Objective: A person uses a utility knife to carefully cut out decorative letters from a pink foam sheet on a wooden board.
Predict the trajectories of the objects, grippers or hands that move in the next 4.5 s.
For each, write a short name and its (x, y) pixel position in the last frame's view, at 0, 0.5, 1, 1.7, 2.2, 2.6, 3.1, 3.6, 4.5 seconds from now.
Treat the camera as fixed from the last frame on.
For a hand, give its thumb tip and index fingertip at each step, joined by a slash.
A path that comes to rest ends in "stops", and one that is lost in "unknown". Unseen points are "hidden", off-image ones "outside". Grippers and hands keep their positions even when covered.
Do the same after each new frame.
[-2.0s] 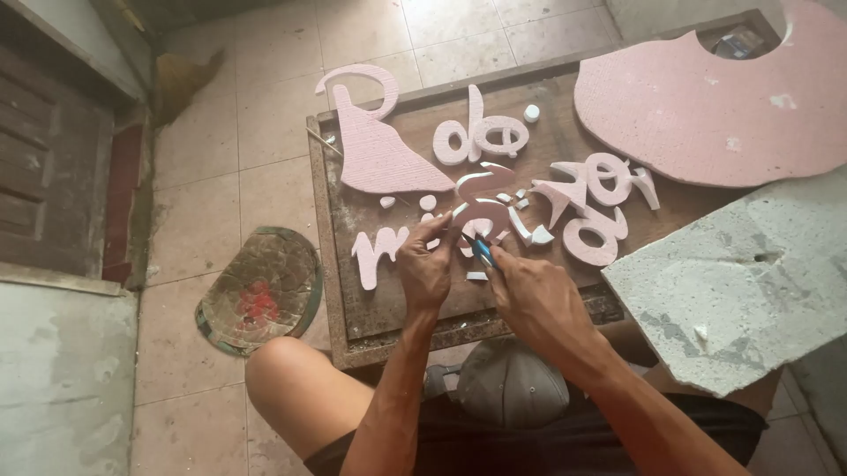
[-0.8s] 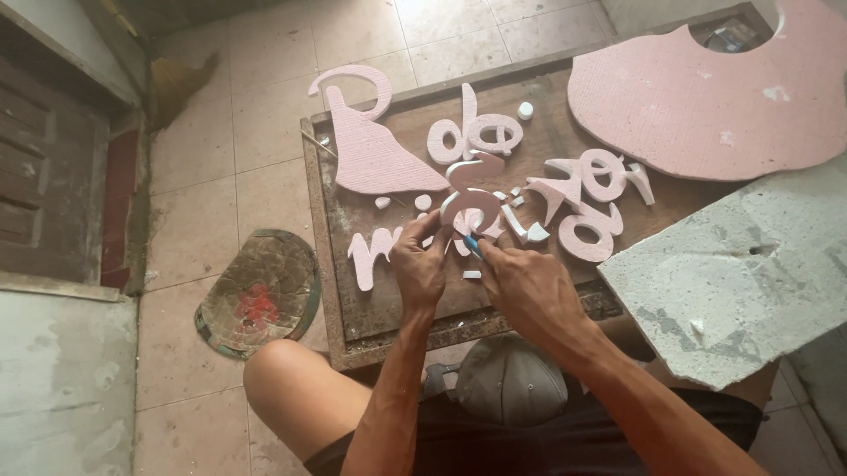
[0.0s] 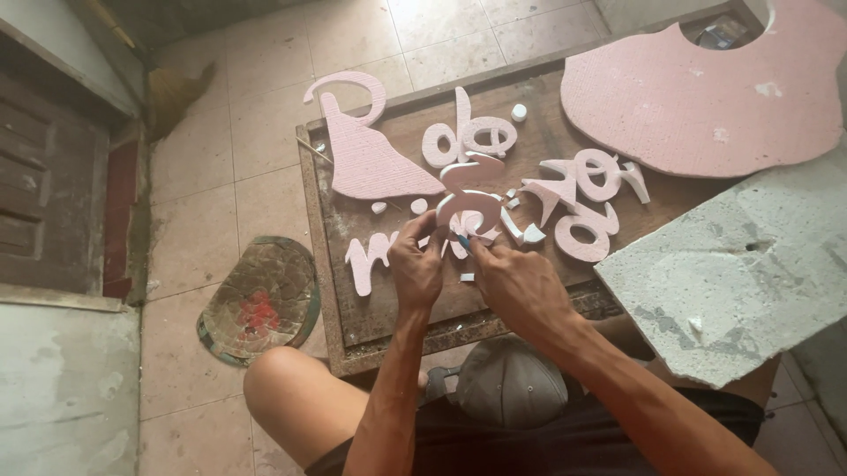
blue utility knife: (464, 243) (483, 235) (464, 238) (466, 233) (468, 237) (463, 234) (472, 233) (467, 234) (465, 249)
pink foam letters "ic": (471, 193) (428, 173) (446, 175) (451, 179) (438, 174) (430, 179) (419, 179) (428, 195) (436, 194)
left hand: (448, 227)/(443, 208) (429, 214)/(416, 207) (446, 219)/(434, 213) (442, 223)/(433, 215) (438, 219)/(427, 215) (438, 220)/(427, 215) (435, 218)/(420, 211) (441, 221)/(427, 216) (442, 220)/(431, 214)
right hand: (479, 261)/(475, 249) (507, 265)/(494, 237) (489, 263)/(473, 237) (482, 252)/(474, 238) (482, 258)/(481, 248) (474, 251)/(477, 242) (486, 249)/(482, 237) (484, 245)/(474, 240) (483, 256)/(470, 253)

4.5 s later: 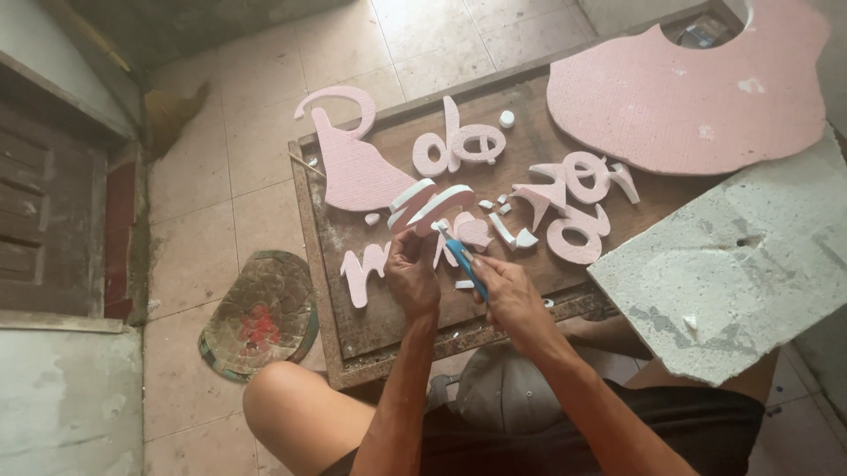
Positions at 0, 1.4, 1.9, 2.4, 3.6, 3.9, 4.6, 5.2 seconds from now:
blue utility knife: (461, 258) (503, 264) (520, 189) (510, 183) (507, 271) (479, 267) (464, 265) (462, 265)
pink foam letters "ic": (430, 205) (411, 200) (460, 215) (457, 216) (432, 205) (453, 209) stops
left hand: (437, 230)/(426, 225) (433, 232)/(422, 229) (472, 254)/(463, 229) (454, 244)/(454, 223) (424, 232)/(416, 222) (445, 236)/(434, 221) stops
right hand: (478, 264)/(467, 262) (511, 243)/(497, 261) (498, 205)/(515, 205) (490, 197)/(506, 196) (504, 294)/(502, 257) (487, 288)/(480, 256) (472, 289)/(469, 266) (472, 290)/(470, 269)

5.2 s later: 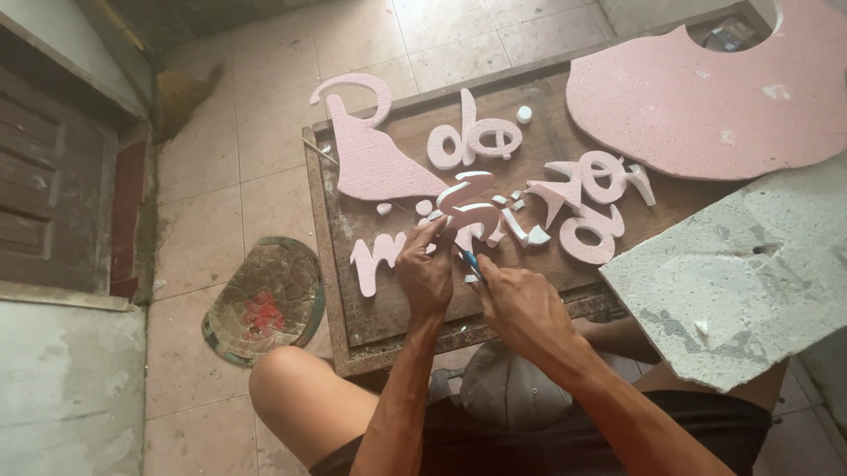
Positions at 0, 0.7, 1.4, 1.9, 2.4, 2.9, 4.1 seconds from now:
blue utility knife: (470, 259) (464, 258) (462, 254) (519, 256) (513, 235) (518, 220) (573, 224)
pink foam letters "ic": (467, 206) (462, 203) (459, 200) (408, 198) (427, 217) (450, 219) (524, 194)
left hand: (456, 229)/(447, 216) (454, 226)/(444, 214) (449, 226)/(439, 213) (422, 222)/(408, 214) (448, 237)/(432, 224) (463, 240)/(449, 227) (509, 264)/(511, 238)
right hand: (480, 285)/(478, 263) (483, 283)/(474, 259) (483, 277)/(468, 247) (520, 275)/(522, 254) (503, 243)/(497, 267) (490, 236)/(505, 225) (553, 217)/(564, 213)

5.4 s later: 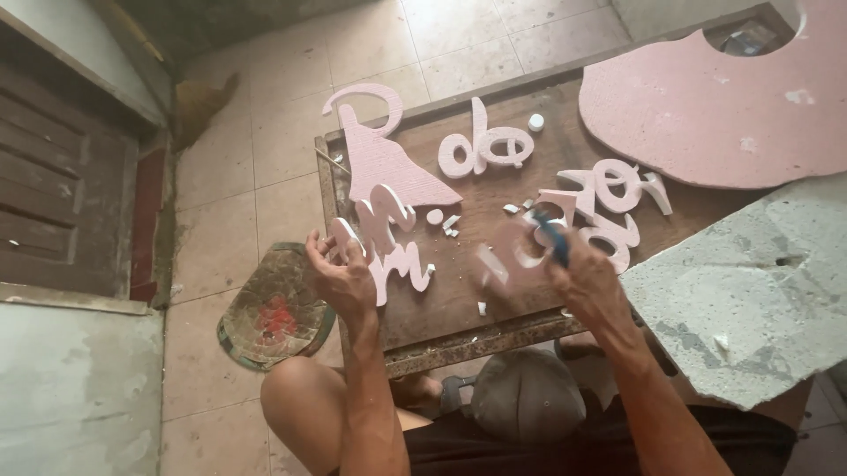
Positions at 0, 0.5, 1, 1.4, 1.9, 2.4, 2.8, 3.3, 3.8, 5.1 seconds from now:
blue utility knife: (551, 235) (570, 229) (520, 211) (562, 199) (579, 202) (602, 167) (611, 211) (601, 214) (566, 234) (585, 232)
pink foam letters "ic": (513, 251) (532, 230) (482, 219) (525, 200) (521, 198) (543, 164) (543, 211) (544, 215) (508, 245) (526, 237)
pink foam letters "in": (375, 225) (370, 225) (372, 228) (380, 230) (417, 234) (463, 253) (477, 268) (475, 260) (458, 256) (452, 257)
pink foam letter "m": (397, 270) (397, 270) (397, 270) (397, 270) (397, 270) (397, 270) (397, 270) (390, 278) (393, 258) (374, 256)
left hand: (352, 244)/(317, 230) (348, 242)/(311, 230) (353, 245)/(314, 232) (361, 245)/(326, 230) (392, 248)/(359, 228) (437, 260)/(404, 231) (437, 264)/(417, 244) (437, 265)/(416, 250) (450, 269)/(420, 254) (440, 287)/(418, 252)
right hand: (544, 255)/(549, 243) (558, 244)/(567, 240) (516, 224)/(519, 224) (550, 212)/(553, 208) (549, 211)/(561, 207) (579, 182)/(587, 177) (586, 222)/(594, 218) (576, 223)/(585, 219) (538, 245)/(549, 237) (563, 244)/(568, 238)

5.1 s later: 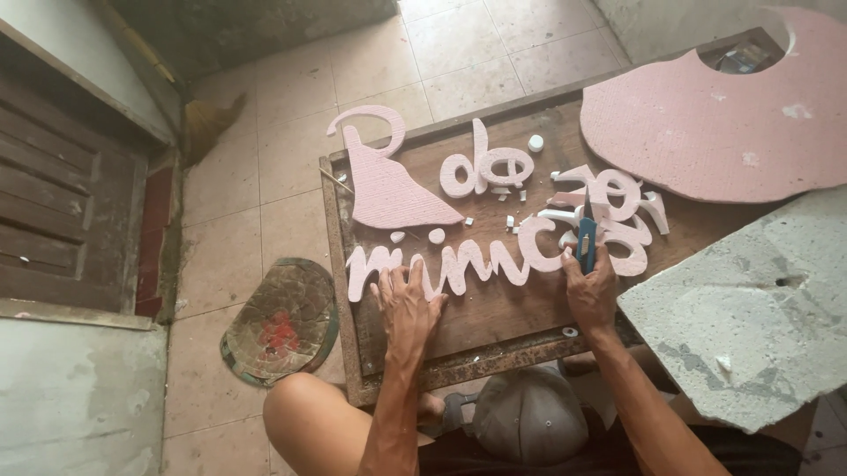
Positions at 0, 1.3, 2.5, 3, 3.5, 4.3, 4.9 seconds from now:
blue utility knife: (586, 243) (579, 248) (542, 277) (527, 242) (542, 257) (546, 270) (554, 262)
pink foam letters "ic": (528, 249) (526, 247) (526, 254) (515, 218) (531, 236) stops
pink foam letters "in": (454, 268) (455, 268) (454, 267) (453, 265) (457, 265) (464, 261) (469, 260)
left hand: (442, 298)/(420, 263) (440, 299)/(420, 266) (439, 297)/(420, 263) (439, 296)/(417, 261) (437, 299)/(410, 260) (427, 291)/(405, 262) (463, 293)/(465, 282)
right hand: (564, 255)/(569, 250) (554, 267)/(566, 250) (556, 281)/(552, 273) (547, 249)/(539, 240) (566, 264)/(556, 256) (529, 275)/(532, 277) (541, 271)/(548, 253)

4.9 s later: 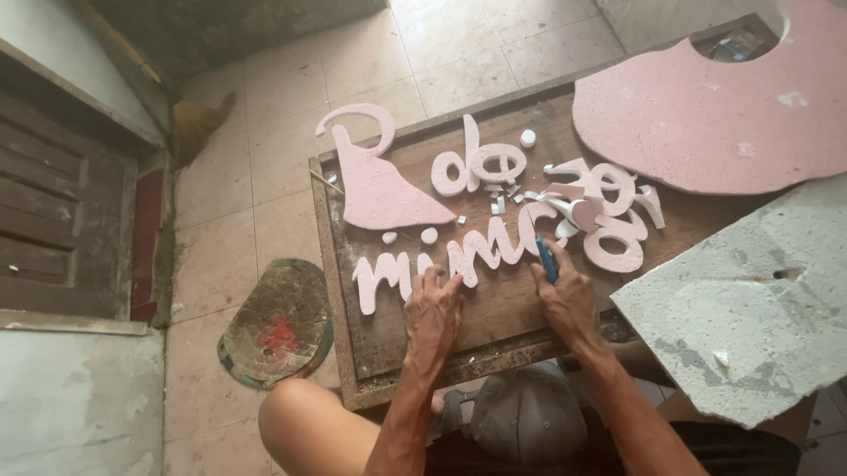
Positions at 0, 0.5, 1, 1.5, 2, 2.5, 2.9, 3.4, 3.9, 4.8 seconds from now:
blue utility knife: (547, 259) (550, 243) (552, 244) (609, 228) (603, 187) (668, 174) (687, 178) (606, 234) (643, 209) (672, 221)
pink foam letter "a": (615, 245) (615, 245) (615, 245) (615, 245) (615, 245) (615, 245) (615, 245) (617, 244) (631, 218) (652, 226)
oval pink foam offcut: (586, 213) (586, 213) (586, 213) (586, 213) (589, 206) (633, 189) (655, 185) (628, 197) stops
left hand: (455, 293)/(457, 281) (436, 292)/(453, 284) (437, 284)/(443, 271) (447, 279)/(443, 266) (452, 276)/(450, 267) (456, 278)/(455, 266) (446, 273)/(442, 258) (419, 267)/(418, 256) (337, 284)/(322, 270) (497, 294)/(469, 252)
right hand: (533, 268)/(540, 250) (548, 257)/(552, 241) (553, 257)/(553, 242) (596, 238)/(602, 233) (584, 221)/(601, 196) (643, 196)/(646, 186) (662, 192)/(664, 190) (596, 270)/(614, 255) (612, 237)/(633, 223) (631, 243)/(652, 240)

